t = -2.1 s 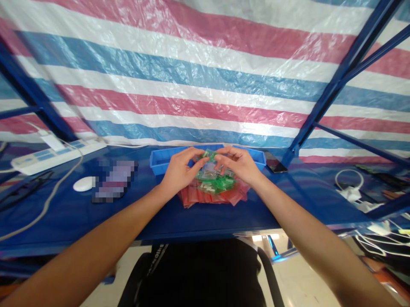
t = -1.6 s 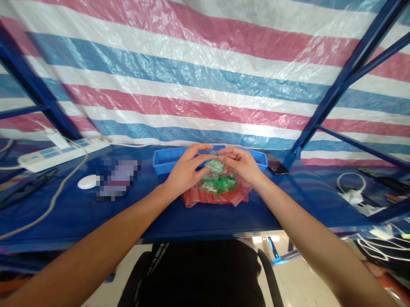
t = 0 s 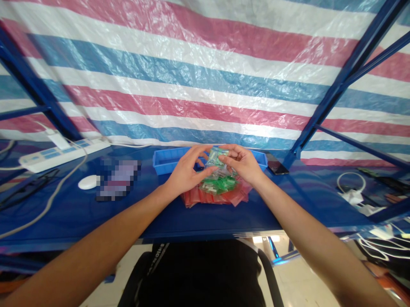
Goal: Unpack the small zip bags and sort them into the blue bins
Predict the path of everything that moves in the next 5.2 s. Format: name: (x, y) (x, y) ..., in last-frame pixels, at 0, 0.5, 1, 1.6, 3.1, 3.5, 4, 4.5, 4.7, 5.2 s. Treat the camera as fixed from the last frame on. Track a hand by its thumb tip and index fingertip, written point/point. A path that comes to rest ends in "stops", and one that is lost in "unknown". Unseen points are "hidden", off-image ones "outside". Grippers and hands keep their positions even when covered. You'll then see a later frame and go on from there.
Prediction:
small green zip bag: (216, 158) (211, 155) (205, 153) (183, 151) (171, 160) stops
left hand: (216, 171)/(215, 148) (208, 160)/(209, 155) (202, 155)/(202, 149) (178, 148)/(182, 148) (213, 169)/(213, 152) (214, 168)/(211, 152) (212, 169)/(210, 154) (213, 173)/(212, 158) (213, 167)/(211, 157) (213, 164)/(208, 151)
right hand: (221, 159)/(220, 150) (225, 150)/(219, 156) (227, 148)/(222, 153) (226, 150)/(222, 155) (219, 159)/(220, 154) (217, 163)/(219, 155) (214, 169)/(214, 158) (215, 173)/(213, 159) (215, 168)/(214, 157) (220, 159)/(221, 151)

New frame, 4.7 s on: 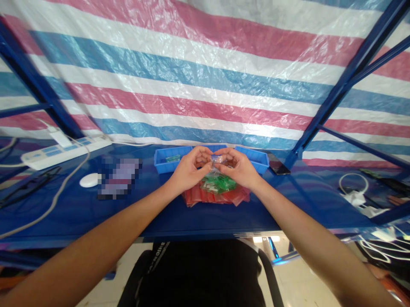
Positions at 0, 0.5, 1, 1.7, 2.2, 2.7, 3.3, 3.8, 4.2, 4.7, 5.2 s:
small clear zip bag: (217, 160) (216, 155) (214, 156) (256, 144) hidden hidden hidden hidden hidden hidden hidden
left hand: (214, 166)/(212, 156) (214, 163)/(209, 150) (211, 159)/(206, 150) (211, 166)/(214, 160) (213, 170)/(216, 170) (234, 217)/(245, 215) (212, 159)/(209, 144) (211, 157)/(199, 133) (214, 160)/(209, 141) (214, 160)/(214, 159) (215, 159)/(214, 153)
right hand: (216, 167)/(215, 156) (221, 158)/(223, 150) (221, 161)/(223, 150) (254, 145)/(250, 137) (244, 152)/(243, 150) (241, 152)/(240, 152) (243, 146)/(238, 149) (223, 160)/(222, 153) (228, 151)/(229, 153) (220, 164)/(217, 164) (221, 163)/(221, 155)

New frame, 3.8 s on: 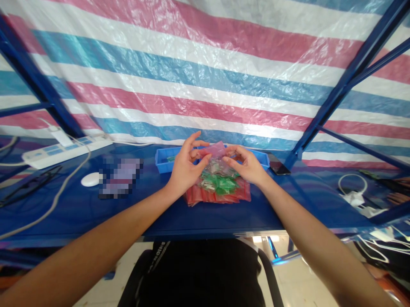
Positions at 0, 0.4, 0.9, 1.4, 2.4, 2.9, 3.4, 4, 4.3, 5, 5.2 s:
pink zip bag of metal parts: (215, 155) (221, 155) (212, 153) (216, 160) (215, 155) (217, 155) (216, 152) (219, 153) (217, 147) stops
left hand: (213, 157)/(201, 134) (216, 160)/(211, 141) (216, 160)/(215, 160) (217, 160)/(216, 153) (210, 154)/(208, 149) (213, 156)/(209, 148) (214, 158)/(207, 148) (221, 168)/(219, 159) (202, 147)/(198, 145) (199, 145)/(199, 144) (197, 143)/(200, 147)
right hand: (224, 160)/(223, 153) (229, 152)/(230, 153) (222, 164)/(219, 164) (222, 163)/(222, 156) (229, 155)/(225, 154) (227, 157)/(222, 148) (226, 158)/(222, 148) (222, 162)/(219, 160) (235, 146)/(232, 148) (237, 145)/(235, 146) (237, 145)/(236, 146)

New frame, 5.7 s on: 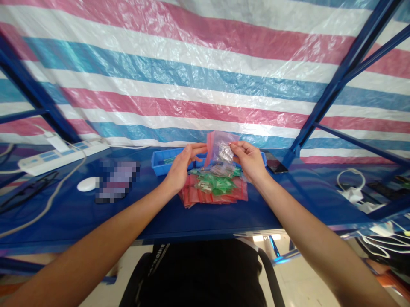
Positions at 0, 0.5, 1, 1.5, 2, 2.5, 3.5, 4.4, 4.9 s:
pink zip bag of metal parts: (221, 149) (216, 159) (207, 159) (209, 159) (212, 143) (203, 149) (204, 153) stops
left hand: (188, 145)/(207, 149) (208, 159)/(208, 155) (208, 158)/(199, 141) (206, 159)/(198, 145) (195, 150)/(191, 141) (194, 147)/(193, 142) (195, 148)/(197, 144) (199, 164)/(203, 160) (197, 164)/(204, 160)
right hand: (231, 145)/(231, 146) (232, 143)/(228, 147) (218, 162)/(220, 155) (220, 159)/(219, 154) (219, 148)/(213, 139) (213, 150)/(209, 143) (215, 148)/(218, 149) (208, 151)/(211, 155) (209, 152)/(211, 157)

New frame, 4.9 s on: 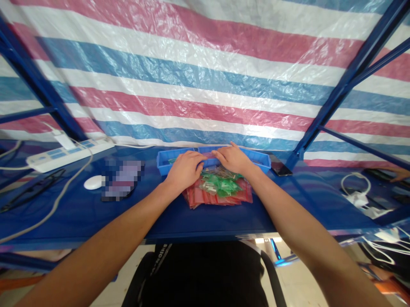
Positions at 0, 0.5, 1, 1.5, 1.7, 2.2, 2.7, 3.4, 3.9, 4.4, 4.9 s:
pink zip bag of metal parts: hidden hidden (203, 185) (219, 159) (221, 159) (211, 151) (211, 157) (210, 150) (205, 152) (208, 154) (208, 149)
left hand: (202, 164)/(209, 160) (197, 157)/(204, 153) (202, 152)/(206, 152) (212, 160)/(211, 153) (212, 161)/(212, 154) (206, 151)/(207, 153) (207, 152)/(205, 153) (215, 164)/(215, 153) (201, 152)/(202, 151) (204, 152)/(202, 148) (213, 162)/(212, 151)
right hand: (215, 152)/(216, 158) (193, 211)/(201, 193) (204, 183)/(205, 186) (224, 143)/(224, 149) (223, 144)/(221, 148) (218, 149)/(217, 147) (217, 152)/(218, 152) (214, 152)/(216, 152) (216, 148)/(212, 151) (214, 151)/(217, 152) (212, 155)/(211, 151)

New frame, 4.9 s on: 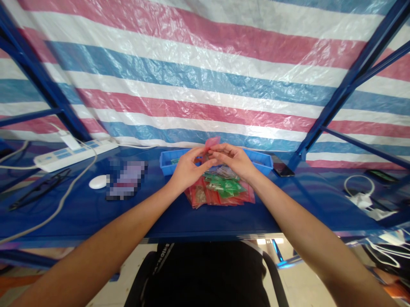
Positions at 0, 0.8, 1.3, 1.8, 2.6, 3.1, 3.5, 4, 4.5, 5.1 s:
pink zip bag of metal parts: (211, 149) (214, 150) (213, 150) (206, 154) (202, 152) (209, 155) (207, 153) (222, 148) (219, 149) (212, 153)
left hand: (215, 162)/(214, 152) (208, 155)/(206, 149) (203, 153)/(207, 150) (206, 153)/(203, 150) (210, 156)/(201, 139) (209, 155)/(208, 152) (208, 153)/(203, 148) (208, 156)/(203, 146) (214, 164)/(215, 158) (212, 168)/(217, 164)
right hand: (215, 155)/(214, 152) (218, 153)/(221, 151) (226, 153)/(219, 151) (229, 150)/(224, 149) (215, 156)/(214, 152) (218, 151)/(218, 146) (212, 160)/(212, 154) (229, 143)/(232, 137) (223, 151)/(222, 141) (216, 152)/(213, 150)

